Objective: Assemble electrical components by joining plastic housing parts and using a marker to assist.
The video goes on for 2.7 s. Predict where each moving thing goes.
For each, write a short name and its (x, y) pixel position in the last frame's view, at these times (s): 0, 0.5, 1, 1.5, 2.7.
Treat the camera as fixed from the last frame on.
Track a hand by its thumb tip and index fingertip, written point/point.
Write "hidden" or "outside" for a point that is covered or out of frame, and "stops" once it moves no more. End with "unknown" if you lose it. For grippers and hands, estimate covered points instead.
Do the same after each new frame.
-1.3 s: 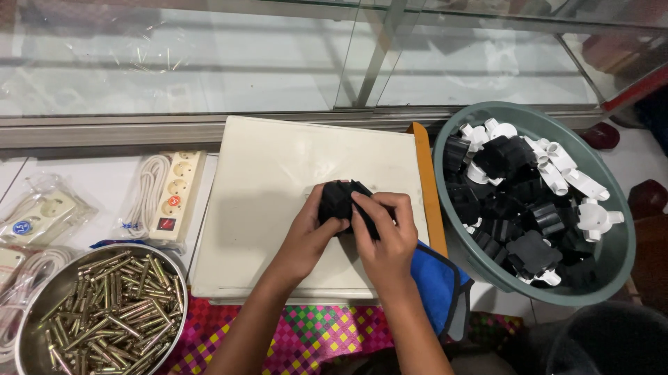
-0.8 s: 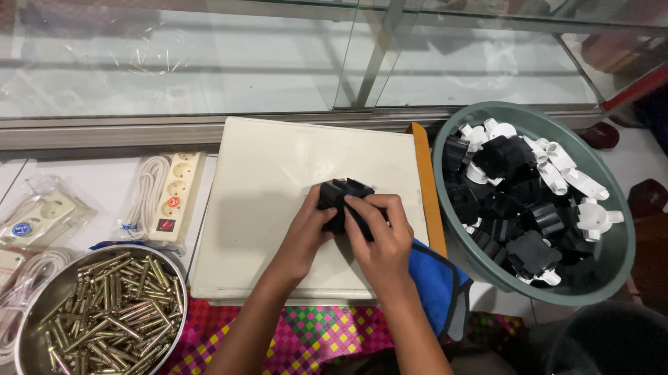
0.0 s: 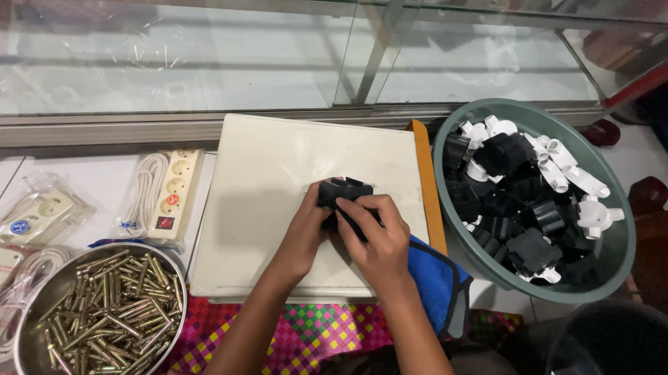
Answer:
black marker: (356, 227) (356, 228) (359, 225) (368, 222) (361, 219)
left hand: (331, 207)/(346, 180) (330, 207)/(346, 178) (323, 202)/(334, 171) (328, 209)/(345, 174) (315, 196)/(327, 170)
right hand: (342, 209)/(340, 201) (341, 209)/(338, 202) (345, 206)/(344, 199) (354, 200)/(353, 193) (349, 202)/(348, 191)

